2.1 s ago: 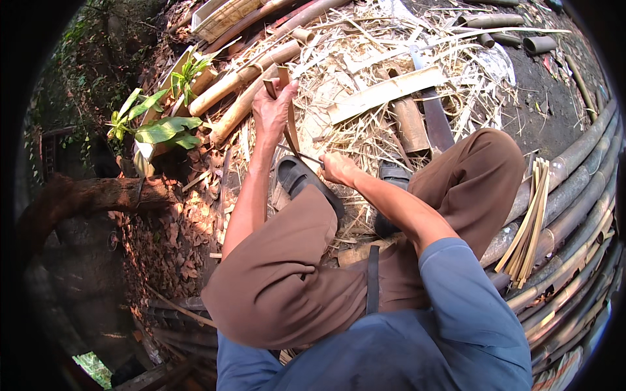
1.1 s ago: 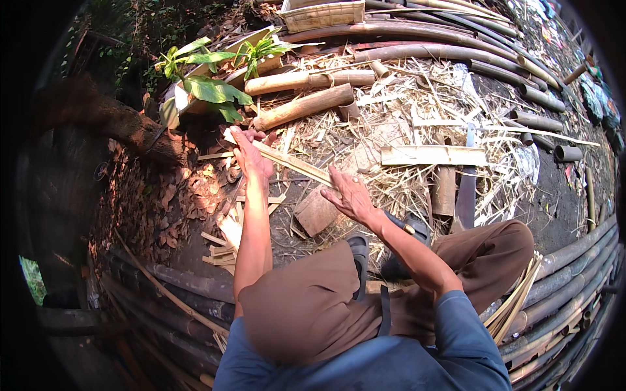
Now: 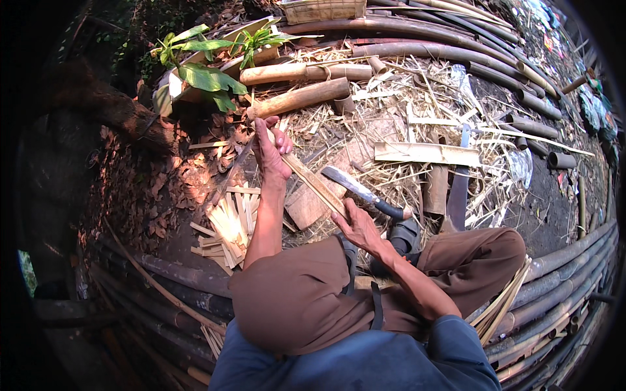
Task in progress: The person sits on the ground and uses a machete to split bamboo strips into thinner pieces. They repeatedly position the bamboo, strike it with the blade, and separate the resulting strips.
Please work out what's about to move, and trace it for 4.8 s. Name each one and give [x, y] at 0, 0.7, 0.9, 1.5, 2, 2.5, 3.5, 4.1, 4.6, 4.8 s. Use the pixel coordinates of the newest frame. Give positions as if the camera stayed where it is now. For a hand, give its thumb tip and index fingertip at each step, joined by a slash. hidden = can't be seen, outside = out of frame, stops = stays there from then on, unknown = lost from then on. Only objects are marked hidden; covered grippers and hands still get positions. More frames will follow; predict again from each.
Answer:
bunch of thin bamboo strips: [305, 174] [307, 174] [305, 174] [303, 169] [195, 266] [231, 367] hidden hidden hidden hidden
long split bamboo piece: [426, 153] [426, 153] [426, 153] [426, 153] [426, 153] [426, 153] [426, 153] [414, 128] [300, 155] [290, 145]
left hand: [250, 122]/[277, 120] [254, 119]/[273, 123] [251, 121]/[273, 130] [250, 128]/[274, 127] [205, 268]/[210, 270] [226, 369]/[225, 371] [195, 318]/[194, 313] [249, 197]/[252, 192] [281, 124]/[296, 128] [289, 128]/[284, 126]
right hand: [334, 215]/[345, 209] [350, 222]/[355, 228] [347, 220]/[351, 227] [349, 212]/[353, 222] [347, 202]/[345, 206] [432, 232]/[433, 234] [408, 185]/[406, 188] [401, 150]/[398, 156] [372, 204]/[377, 195] [379, 209]/[385, 196]

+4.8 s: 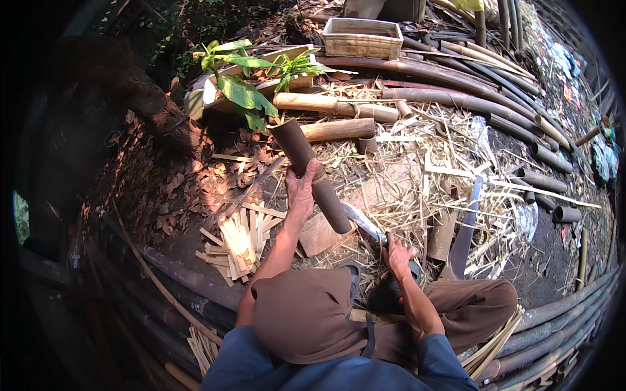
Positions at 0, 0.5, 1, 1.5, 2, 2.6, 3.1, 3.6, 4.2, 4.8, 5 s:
machete with black handle: [372, 230] [411, 214] [363, 170] [358, 176] [365, 165] [366, 162] [371, 180] [371, 185] [389, 204] [375, 178] [371, 175]
long split bamboo piece: [313, 178] [329, 175] [347, 188] [351, 196] [356, 192] [346, 177] [364, 181] [374, 176] [345, 174] [359, 192] [360, 190]
left hand: [315, 162]/[309, 158] [333, 172]/[330, 167] [352, 191]/[350, 185] [357, 198]/[357, 191] [362, 192]/[360, 183] [369, 55]/[358, 62] [374, 99]/[367, 107] [387, 138]/[373, 141] [337, 143]/[341, 142] [366, 191]/[368, 181] [368, 192]/[370, 178]
right hand: [384, 248]/[391, 237] [407, 237]/[409, 239] [382, 227]/[382, 213] [374, 228]/[378, 212] [377, 215]/[384, 201] [386, 200]/[392, 195] [389, 210]/[389, 203] [374, 215]/[379, 207] [394, 239]/[398, 230] [397, 220]/[391, 209] [389, 221]/[390, 204]

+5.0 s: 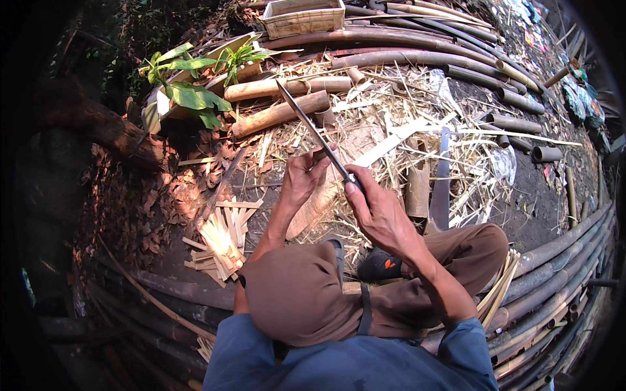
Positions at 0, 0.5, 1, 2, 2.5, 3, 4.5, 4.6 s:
machete with black handle: [323, 145] [318, 152] [313, 158] [347, 162] [389, 174] [338, 210] [321, 193] [299, 195]
long split bamboo piece: [319, 162] [313, 163] [312, 142] [342, 158] [292, 160] [258, 155] [281, 170] [283, 170]
narrow pale bamboo strip: hidden hidden hidden [350, 146] [391, 210] [336, 195] [360, 164] [360, 164]
left hand: [329, 163]/[329, 149] [333, 72]/[330, 57] [317, 98]/[314, 90] [356, 120]/[361, 113] [249, 110]/[261, 113] [214, 106]/[225, 110] [225, 155]/[243, 155] [229, 157]/[244, 159]
right hand: [350, 187]/[349, 171] [338, 187]/[337, 171] [336, 181]/[336, 174] [358, 202]/[357, 198] [385, 203]/[392, 202] [353, 238]/[360, 228] [330, 218]/[332, 225] [318, 219]/[320, 226]

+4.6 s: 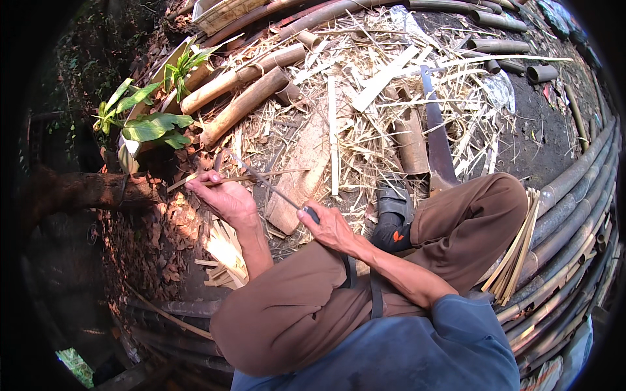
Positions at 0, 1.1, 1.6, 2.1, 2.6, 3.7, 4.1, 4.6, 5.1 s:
machete with black handle: [279, 192] [322, 187] [325, 186] [333, 175] [334, 175] [326, 186] [307, 184] [328, 184] [291, 189]
long split bamboo piece: [246, 177] [255, 183] [253, 181] [233, 166] [256, 157] [263, 180] [260, 171] [259, 172] [260, 180]
left hand: [186, 188]/[204, 181] [185, 193]/[210, 194] [188, 186]/[207, 188] [217, 169]/[224, 159] [267, 157]/[270, 155] [196, 184]/[215, 183] [189, 171]/[206, 163] [197, 170]/[214, 169] [202, 181]/[217, 185]
right hand: [305, 211]/[312, 216] [332, 208]/[341, 210] [340, 207]/[348, 209] [345, 196]/[347, 202] [344, 196]/[348, 199] [337, 205]/[343, 205] [320, 204]/[324, 208] [338, 203]/[345, 206] [302, 204]/[310, 208]

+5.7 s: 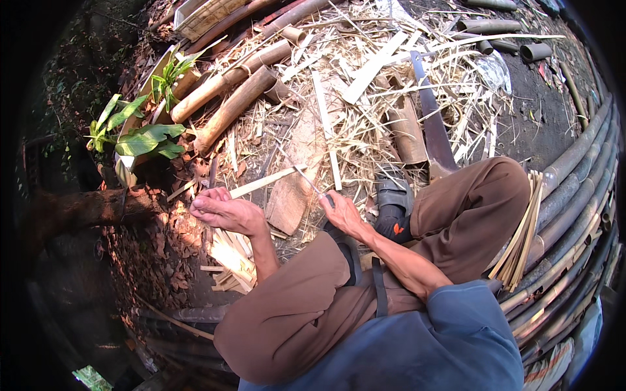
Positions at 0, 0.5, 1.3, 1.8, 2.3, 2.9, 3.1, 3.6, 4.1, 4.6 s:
machete with black handle: [309, 182] [291, 186] [322, 177] [324, 178] [308, 188] [321, 187] [321, 180] [313, 186] [290, 195] [297, 185]
long split bamboo piece: [250, 187] [253, 183] [242, 179] [245, 187] [244, 193] [250, 194] [243, 178] [263, 218] [246, 197] [240, 187]
left hand: [196, 200]/[212, 202] [197, 196]/[211, 195] [248, 169]/[240, 165] [256, 177]/[254, 176] [255, 182]/[253, 182] [265, 180]/[264, 182] [264, 175]/[265, 171] [222, 222]/[250, 208] [187, 230]/[209, 224] [174, 207]/[197, 205]
right hand: [321, 198]/[327, 200] [310, 207]/[318, 207] [339, 199]/[342, 205] [337, 198]/[345, 199] [326, 206]/[334, 206] [336, 206]/[345, 205] [338, 200]/[343, 201] [331, 205]/[343, 204] [316, 207]/[325, 205] [314, 200]/[322, 203]

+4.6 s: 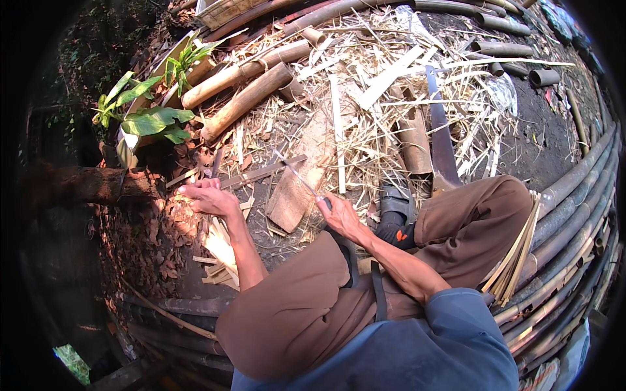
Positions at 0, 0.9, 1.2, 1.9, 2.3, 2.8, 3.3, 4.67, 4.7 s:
machete with black handle: [303, 183] [318, 178] [350, 160] [318, 134] [303, 140] [304, 144] [305, 141] [263, 143] [260, 141]
long split bamboo piece: [248, 177] [250, 176] [248, 172] [266, 152] [309, 156] [312, 155] [313, 156] [280, 169] [278, 169]
left hand: [178, 189]/[202, 190] [185, 182]/[209, 185] [186, 177]/[204, 160] [256, 148]/[277, 149] [298, 157]/[319, 164] [303, 155]/[321, 162] [303, 156]/[321, 162] [235, 179]/[245, 169] [230, 178]/[240, 168]
right hand: [319, 200]/[325, 204] [332, 195]/[339, 199] [359, 180]/[358, 192] [341, 193]/[337, 154] [331, 166]/[331, 189] [334, 165]/[335, 186] [331, 175]/[315, 173] [304, 180]/[307, 143] [301, 177]/[305, 142]

